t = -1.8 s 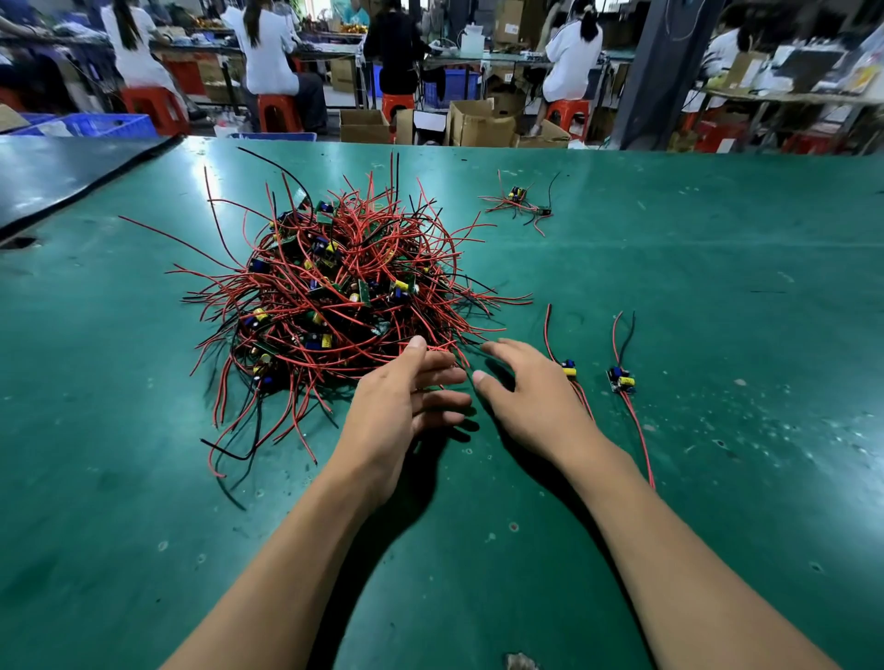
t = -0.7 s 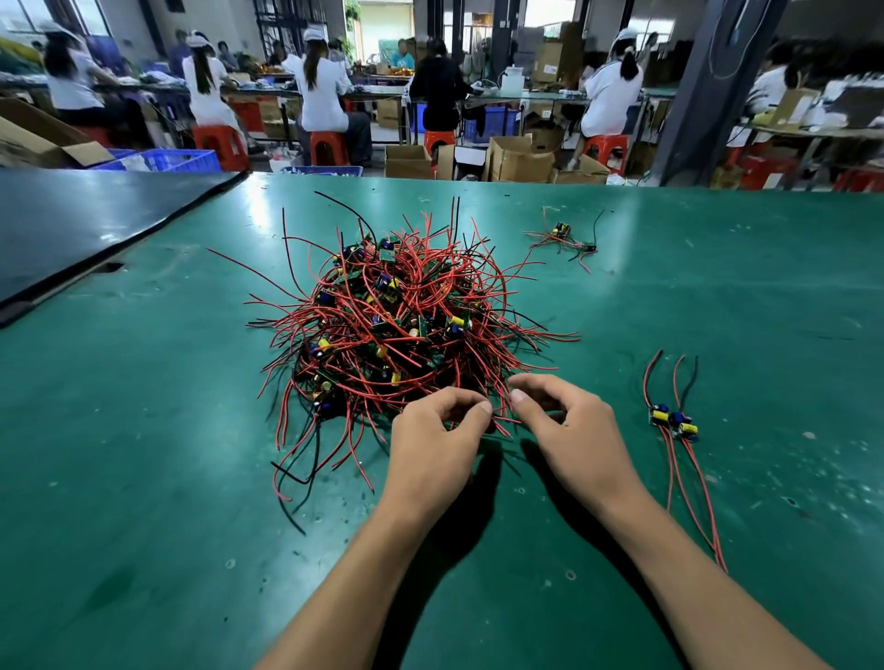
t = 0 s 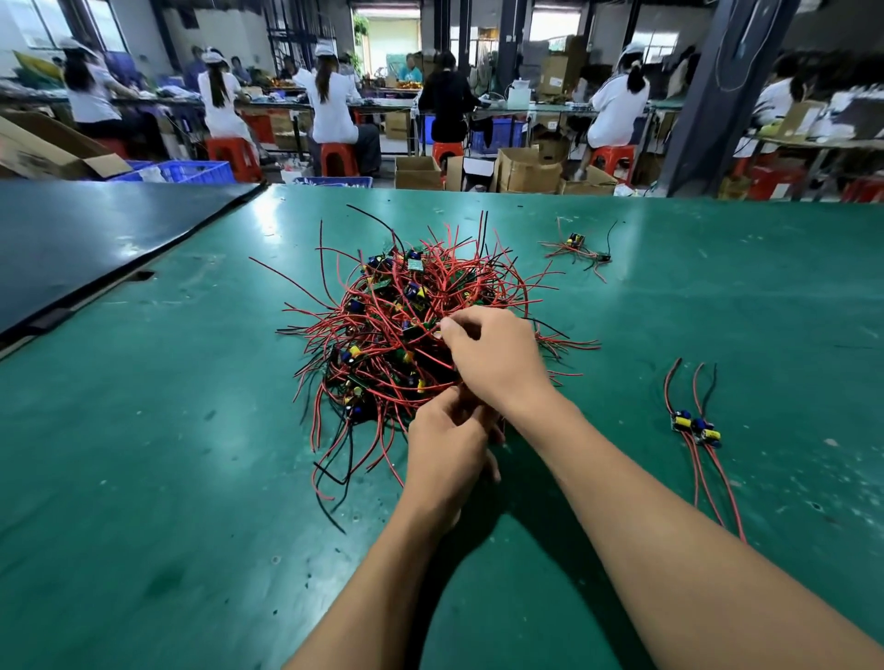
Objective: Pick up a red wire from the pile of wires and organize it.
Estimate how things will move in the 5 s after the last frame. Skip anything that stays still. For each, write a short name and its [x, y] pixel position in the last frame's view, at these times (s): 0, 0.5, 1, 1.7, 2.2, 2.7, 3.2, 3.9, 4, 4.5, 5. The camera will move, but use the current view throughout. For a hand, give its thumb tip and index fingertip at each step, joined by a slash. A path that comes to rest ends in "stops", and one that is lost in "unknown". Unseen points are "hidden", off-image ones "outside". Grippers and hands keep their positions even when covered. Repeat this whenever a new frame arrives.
small circuit module with red and black wires: [445, 333] [452, 342] [535, 435] [546, 437] [566, 435] [579, 436] [557, 448] [543, 454] [541, 454] [550, 467] [546, 469]
left hand: [487, 408]/[494, 417] [471, 390]/[479, 397] [503, 390]/[510, 418] [541, 421]/[546, 419] [572, 445]/[557, 427] [568, 487]/[569, 438] [561, 445]/[570, 435] [549, 441]/[554, 436] [548, 440]/[553, 436] [559, 442]/[580, 449] [557, 449]/[565, 466]
right hand: [443, 320]/[441, 321] [455, 326]/[459, 334] [538, 424]/[533, 412] [542, 418]/[538, 414] [560, 396]/[551, 417] [574, 389]/[562, 411] [570, 391]/[547, 406] [553, 408]/[540, 423] [555, 408]/[537, 420] [550, 426]/[534, 424] [571, 394]/[555, 395]

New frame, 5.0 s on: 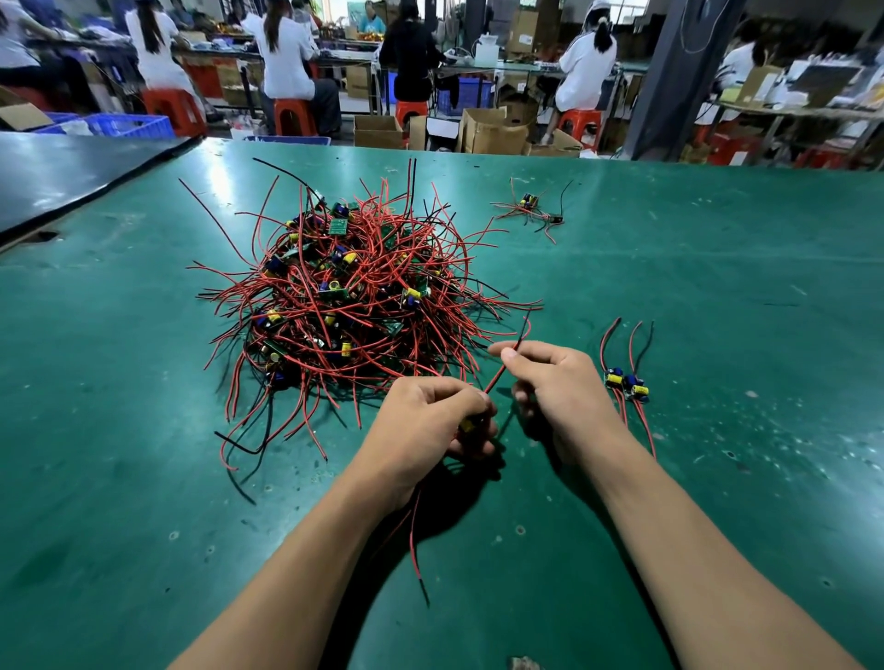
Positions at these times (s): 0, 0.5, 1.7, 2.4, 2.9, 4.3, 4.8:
small circuit module with red and black wires: [472, 426] [469, 428] [465, 429] [459, 426] [459, 427] [475, 419] [468, 362]
left hand: [483, 405]/[490, 421] [483, 404]/[489, 419] [493, 403]/[499, 421] [478, 391]/[495, 397] [484, 401]/[495, 413] [487, 386]/[506, 391] [463, 350]/[468, 336]
right hand: [502, 350]/[486, 352] [516, 334]/[504, 337] [543, 321]/[537, 331] [467, 378]/[453, 376] [499, 352]/[487, 358] [558, 313]/[522, 342] [460, 389]/[479, 389]

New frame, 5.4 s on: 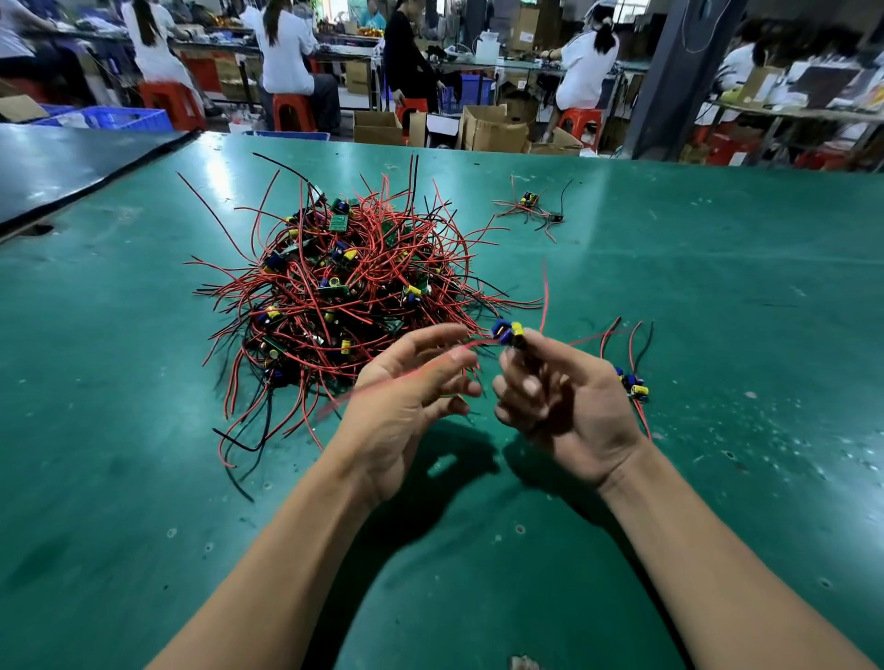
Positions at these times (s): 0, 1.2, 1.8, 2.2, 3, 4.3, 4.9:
small circuit module with red and black wires: [508, 333] [491, 416] [481, 416] [475, 432] [485, 446] stops
left hand: [466, 354]/[474, 338] [486, 396]/[496, 399] [480, 399]/[488, 401] [482, 406]/[493, 424] [495, 420]/[502, 440] [502, 416]/[508, 438] [502, 420]/[510, 440]
right hand: [516, 335]/[518, 362] [475, 364]/[472, 375] [473, 367]/[466, 376] [470, 386]/[463, 392] [523, 330]/[515, 349] [521, 337]/[540, 345] [550, 324]/[559, 343]

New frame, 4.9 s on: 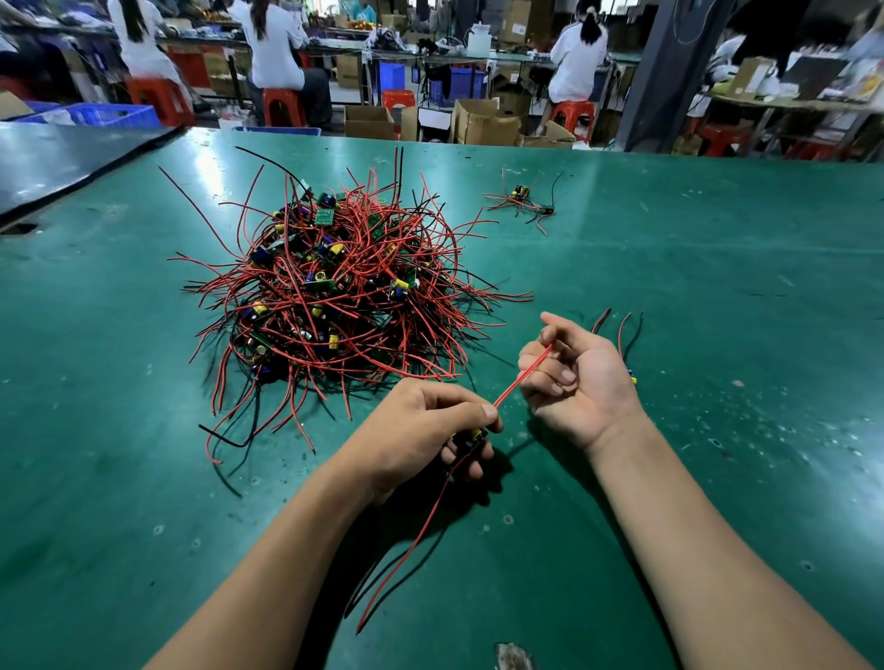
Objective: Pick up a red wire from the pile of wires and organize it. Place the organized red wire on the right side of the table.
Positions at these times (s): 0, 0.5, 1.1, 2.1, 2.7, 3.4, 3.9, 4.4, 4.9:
small circuit module with red and black wires: [468, 439] [466, 438] [463, 402] [587, 360] [592, 363] [599, 368] stops
small circuit module with red and black wires: [331, 340] [331, 340] [331, 340] [331, 340] [331, 340] [331, 340] [330, 342] [342, 347] [399, 401]
left hand: [491, 412]/[499, 431] [486, 410]/[493, 429] [438, 337]/[486, 379] [433, 339]/[477, 363] [463, 368]/[480, 380] [358, 328]/[376, 348] [365, 337]/[383, 348] [465, 374]/[471, 397] [519, 444]/[515, 470]
right hand: [539, 315]/[548, 334] [546, 301]/[529, 329] [489, 317]/[491, 352] [567, 350]/[582, 344] [514, 368]/[522, 355] [484, 373]/[484, 374] [483, 371]/[481, 374] [506, 340]/[493, 355] [461, 348]/[442, 380]

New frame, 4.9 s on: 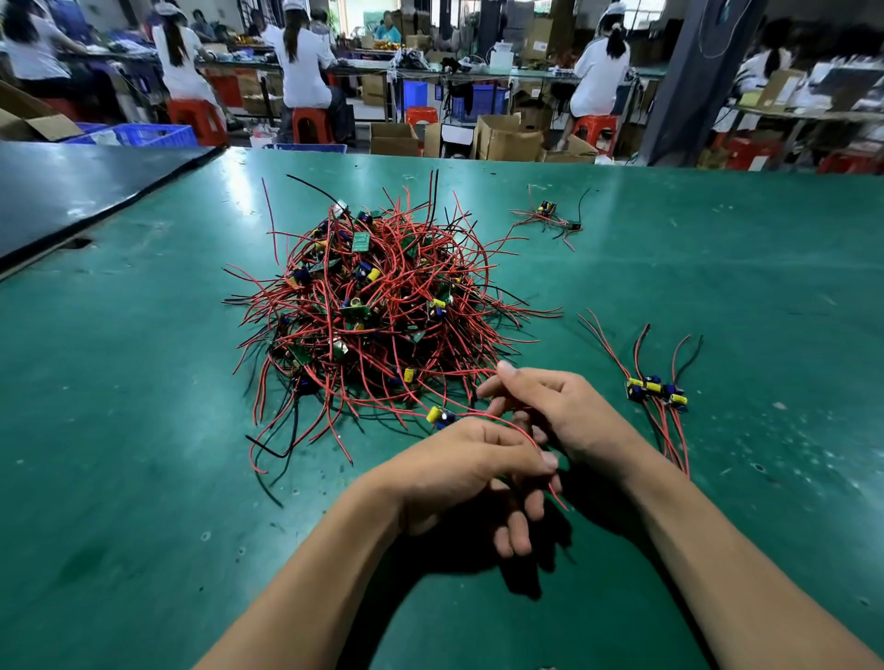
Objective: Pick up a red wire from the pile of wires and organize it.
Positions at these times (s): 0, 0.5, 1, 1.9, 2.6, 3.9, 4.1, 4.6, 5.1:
small circuit module with red and black wires: [441, 417] [463, 387] [493, 358] [512, 399] [516, 404] [501, 436] [503, 442] [504, 436] [501, 450]
left hand: [557, 462]/[554, 489] [547, 439]/[550, 457] [489, 362]/[495, 364] [509, 391]/[529, 397] [515, 408]/[528, 399] [506, 423]/[518, 437] [512, 427]/[523, 441] [507, 409]/[520, 409] [520, 420]/[525, 431]
right hand: [498, 365]/[478, 396] [506, 387]/[494, 374] [528, 370]/[518, 354] [502, 373]/[472, 384] [509, 365]/[515, 375] [511, 369]/[497, 381] [529, 362]/[513, 365] [509, 369]/[494, 380] [518, 370]/[507, 384]

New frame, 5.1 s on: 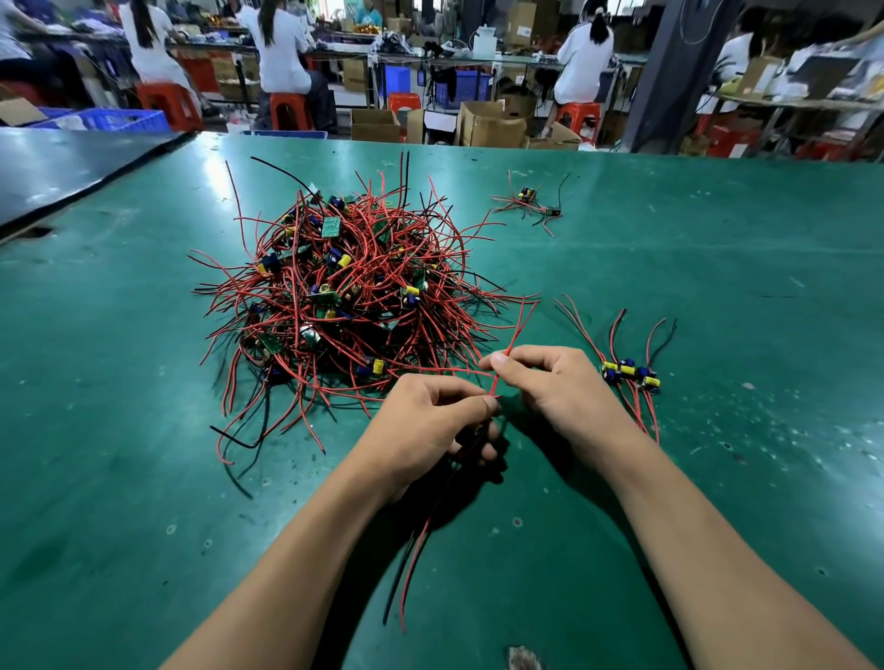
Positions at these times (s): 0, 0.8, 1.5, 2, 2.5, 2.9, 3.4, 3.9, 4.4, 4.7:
small circuit module with red and black wires: [474, 434] [478, 438] [471, 428] [475, 441] [473, 428] [464, 389] [455, 351] [487, 356] [483, 384] [468, 402]
left hand: [494, 405]/[499, 415] [501, 408]/[506, 417] [491, 397]/[497, 410] [502, 408]/[507, 422] [493, 396]/[498, 405] [466, 352]/[464, 355] [441, 335]/[434, 342] [472, 364]/[481, 358] [482, 376]/[473, 371] [475, 388]/[488, 380]
right hand: [493, 354]/[483, 369] [534, 313]/[528, 342] [490, 335]/[488, 363] [536, 316]/[535, 343] [558, 292]/[511, 335] [475, 368]/[481, 386] [467, 345]/[470, 380] [493, 343]/[492, 361] [476, 356]/[470, 361] [471, 372]/[462, 367]

